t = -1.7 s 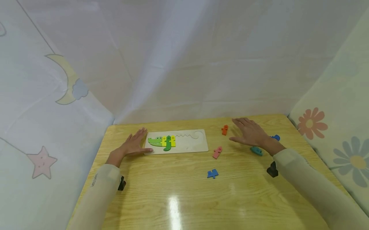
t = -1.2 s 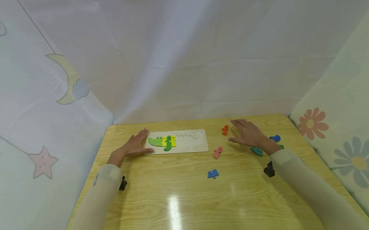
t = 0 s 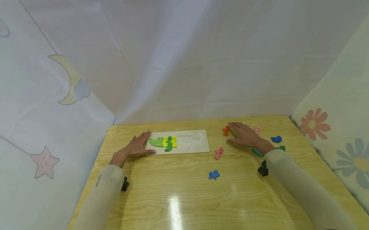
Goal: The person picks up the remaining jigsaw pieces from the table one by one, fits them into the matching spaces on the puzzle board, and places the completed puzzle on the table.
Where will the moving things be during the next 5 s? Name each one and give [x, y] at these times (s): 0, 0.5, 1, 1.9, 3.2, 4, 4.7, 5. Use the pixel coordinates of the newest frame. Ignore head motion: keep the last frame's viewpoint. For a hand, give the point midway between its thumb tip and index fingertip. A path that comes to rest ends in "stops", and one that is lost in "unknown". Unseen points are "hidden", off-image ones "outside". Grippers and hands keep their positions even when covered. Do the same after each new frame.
orange jigsaw piece: [226, 131] [226, 131] [226, 131] [226, 131] [224, 129] [219, 129] [214, 129] [212, 128]
right hand: [233, 132] [231, 132] [230, 131] [230, 131] [228, 130] [223, 129] [218, 129] [216, 129]

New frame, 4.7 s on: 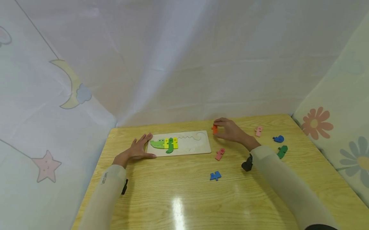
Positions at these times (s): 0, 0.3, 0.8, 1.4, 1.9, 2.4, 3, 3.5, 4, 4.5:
orange jigsaw piece: [215, 130] [213, 129] [210, 130] [204, 132] [200, 135] [196, 136] [193, 136] [189, 138] [186, 140] [185, 142]
right hand: [219, 130] [217, 130] [213, 131] [207, 132] [203, 135] [199, 136] [195, 136] [192, 138] [189, 141] [187, 142]

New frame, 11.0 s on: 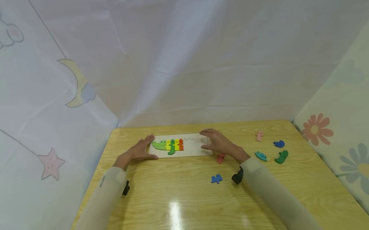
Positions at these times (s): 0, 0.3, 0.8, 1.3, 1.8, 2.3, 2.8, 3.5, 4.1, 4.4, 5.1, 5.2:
right hand: [204, 141] [207, 142] [213, 141] [219, 141] [224, 141] [231, 139] [237, 138] [247, 136] [254, 135] [257, 136] [260, 135] [260, 135]

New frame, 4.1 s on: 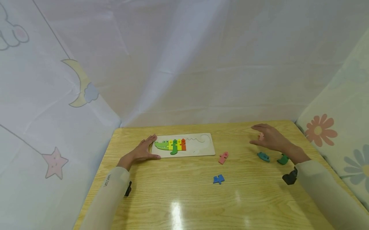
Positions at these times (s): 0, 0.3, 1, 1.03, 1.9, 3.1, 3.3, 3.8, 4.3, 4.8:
right hand: [256, 136] [259, 136] [263, 136] [263, 135] [266, 137] stops

